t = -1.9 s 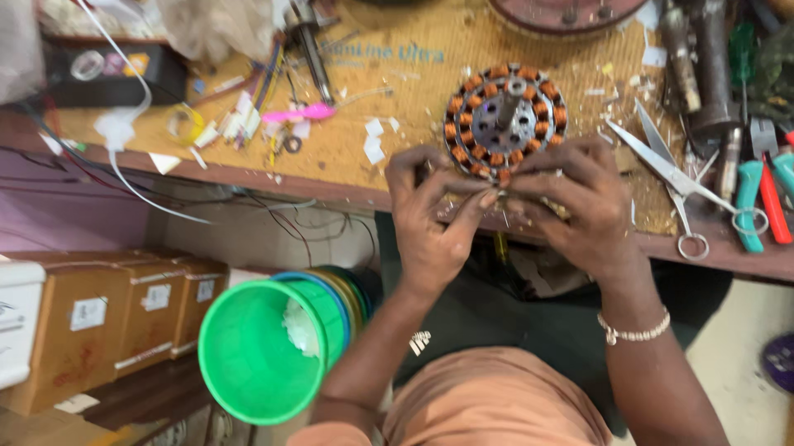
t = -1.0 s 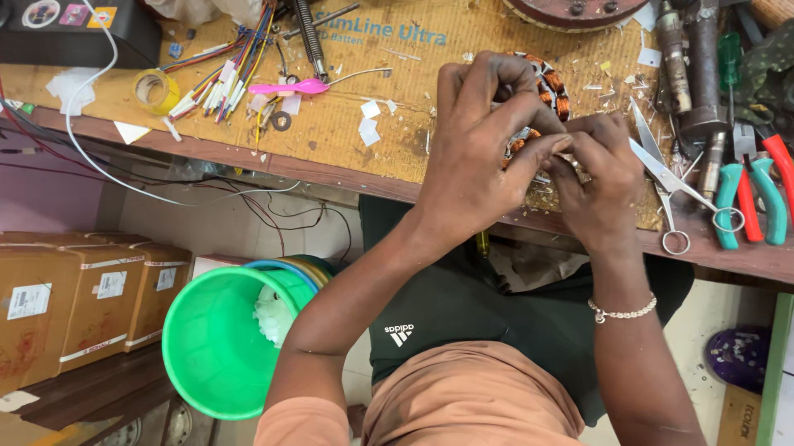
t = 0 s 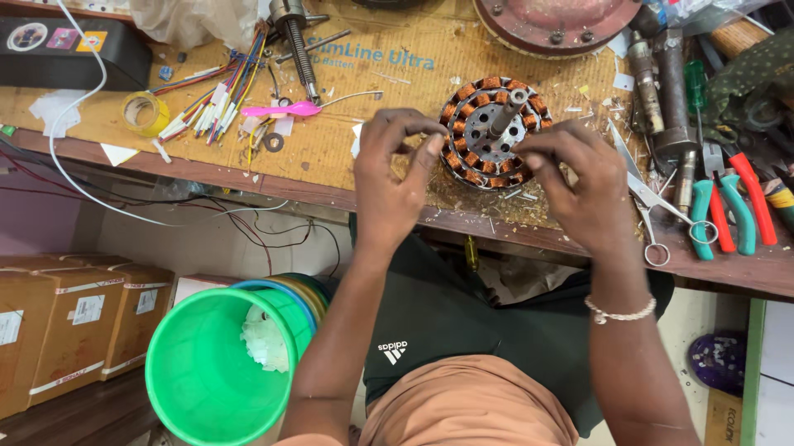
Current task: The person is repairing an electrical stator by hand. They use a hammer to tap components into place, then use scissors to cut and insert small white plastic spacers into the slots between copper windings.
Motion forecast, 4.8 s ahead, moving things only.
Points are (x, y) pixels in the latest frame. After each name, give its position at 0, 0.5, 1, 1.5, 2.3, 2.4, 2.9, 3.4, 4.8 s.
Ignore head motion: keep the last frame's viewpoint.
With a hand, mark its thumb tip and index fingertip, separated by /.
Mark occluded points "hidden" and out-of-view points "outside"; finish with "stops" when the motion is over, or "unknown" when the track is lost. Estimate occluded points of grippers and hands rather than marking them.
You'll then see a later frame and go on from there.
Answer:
round stator with copper windings: (495, 133) (497, 131) (495, 126) (505, 123) (508, 118) (507, 118) (505, 115) (503, 119) (503, 125)
left hand: (441, 139)/(440, 128) (447, 165)/(442, 129) (528, 185)/(546, 146) (550, 174)/(543, 147) (547, 159)/(544, 148) (546, 160)/(544, 149) (541, 159)/(540, 149) (540, 162)/(539, 153) (539, 169)/(540, 160)
right hand: (523, 157)/(524, 143) (526, 147)/(538, 137) (553, 146)/(557, 155) (560, 144)/(551, 156) (561, 142)/(552, 156) (561, 142)/(551, 157) (564, 175)/(569, 183) (567, 165)/(564, 150) (564, 178)/(561, 164)

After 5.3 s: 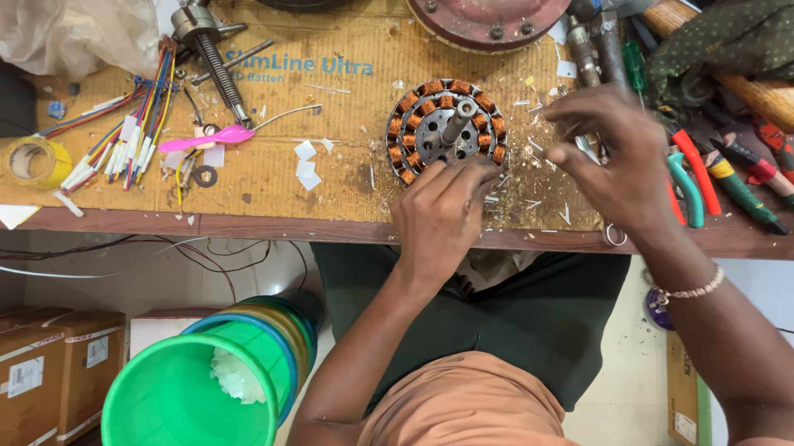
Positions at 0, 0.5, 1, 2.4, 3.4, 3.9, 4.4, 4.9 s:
left hand: (479, 181)/(491, 170) (481, 180)/(491, 168) (478, 184)/(488, 173) (481, 183)/(491, 172) (480, 180)/(490, 169) (487, 180)/(492, 169) (487, 181)/(497, 170) (497, 180)/(499, 163)
right hand: (542, 149)/(546, 136) (513, 173)/(517, 173) (531, 183)/(517, 172) (524, 170)/(521, 160) (506, 176)/(504, 176) (524, 184)/(518, 170) (528, 158)/(535, 142) (535, 181)/(523, 168)

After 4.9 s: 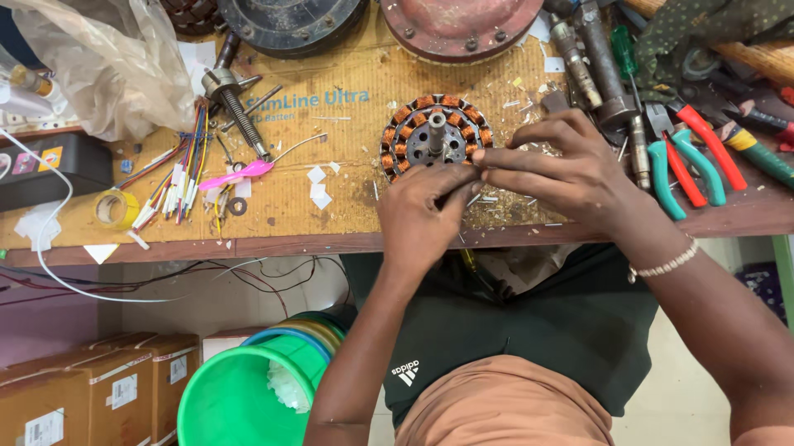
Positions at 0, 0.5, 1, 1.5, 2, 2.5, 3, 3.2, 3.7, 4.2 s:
right hand: (514, 183)/(496, 172) (493, 186)/(497, 182) (514, 172)/(510, 157) (502, 190)/(496, 174) (520, 161)/(522, 151) (503, 175)/(501, 180) (505, 189)/(502, 177) (496, 185)/(501, 179) (503, 183)/(499, 169) (506, 172)/(502, 158)

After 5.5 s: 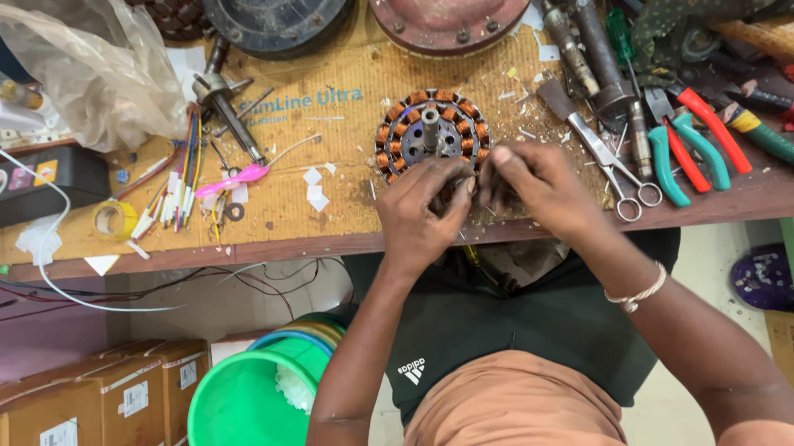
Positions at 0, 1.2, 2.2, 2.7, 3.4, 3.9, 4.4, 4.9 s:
round stator with copper windings: (432, 141) (445, 132) (446, 141) (443, 143) (443, 144) (439, 143) (439, 145) (448, 149)
left hand: (466, 183)/(462, 164) (479, 172)/(474, 161) (477, 176)/(475, 163) (475, 179)/(472, 165) (473, 180)/(472, 164) (471, 175)/(469, 163) (473, 179)/(471, 165) (478, 178)/(476, 171)
right hand: (489, 160)/(486, 170) (521, 164)/(507, 148) (507, 168)/(498, 168) (492, 179)/(494, 175) (493, 179)/(495, 172) (511, 177)/(494, 163) (505, 161)/(494, 169) (503, 186)/(500, 171)

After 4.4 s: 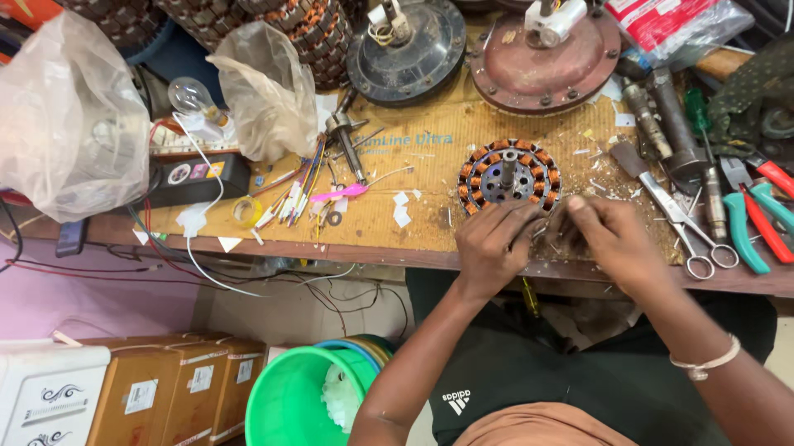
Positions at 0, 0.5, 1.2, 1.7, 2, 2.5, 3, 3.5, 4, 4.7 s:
round stator with copper windings: (509, 183) (513, 185) (517, 187) (515, 191) (514, 183) (505, 194) (498, 197) stops
silver metal scissors: (674, 213) (674, 213) (674, 213) (688, 223) (686, 218) (703, 208) (716, 423) (652, 430) (558, 296) (522, 265)
left hand: (536, 218)/(535, 204) (540, 216)/(539, 209) (531, 236)/(545, 217) (549, 242)/(546, 205) (533, 235)/(543, 192) (477, 229)/(475, 205) (453, 257)/(448, 250) (488, 271)/(493, 268) (486, 283)/(489, 283) (488, 286)/(493, 287)
right hand: (570, 210)/(559, 217) (563, 228)/(561, 213) (564, 235)/(560, 241) (699, 239)/(718, 233) (704, 243)/(719, 214) (728, 225)/(740, 201) outside/(756, 354) (653, 388)/(643, 373) (550, 291)/(540, 272) (519, 283)/(506, 268)

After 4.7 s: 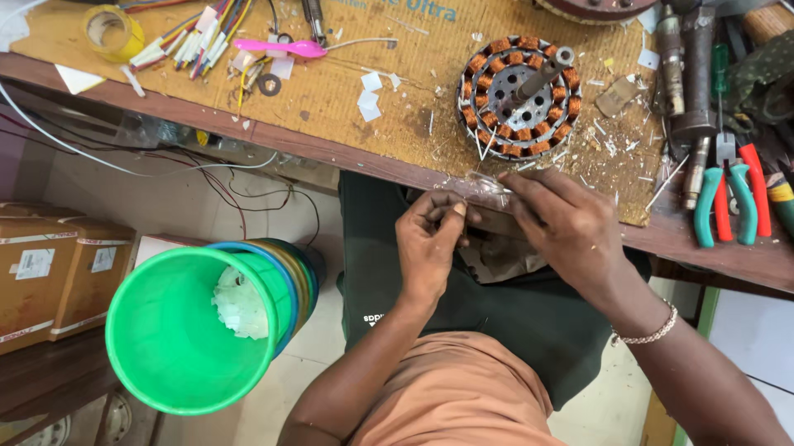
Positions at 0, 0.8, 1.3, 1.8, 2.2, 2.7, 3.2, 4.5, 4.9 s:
round stator with copper windings: (519, 98) (519, 98) (519, 98) (519, 98) (519, 98) (519, 98) (519, 98) (553, 91) (545, 84)
silver metal scissors: (494, 188) (519, 246) (613, 228) (503, 191) (483, 222) (484, 214) (491, 189) (680, 231) (674, 264)
left hand: (461, 206)/(466, 207) (483, 233)/(489, 216) (437, 182)/(442, 167) (454, 213)/(469, 222) (451, 214)/(466, 222) (451, 219)/(462, 231) (455, 217)/(462, 230) (477, 185)/(520, 142) (482, 178)/(490, 160)
right hand: (510, 210)/(502, 191) (520, 256)/(516, 234) (597, 236)/(605, 219) (523, 212)/(519, 194) (510, 221)/(503, 198) (513, 219)/(505, 195) (507, 218)/(504, 196) (706, 170)/(675, 172) (666, 242)/(648, 244)

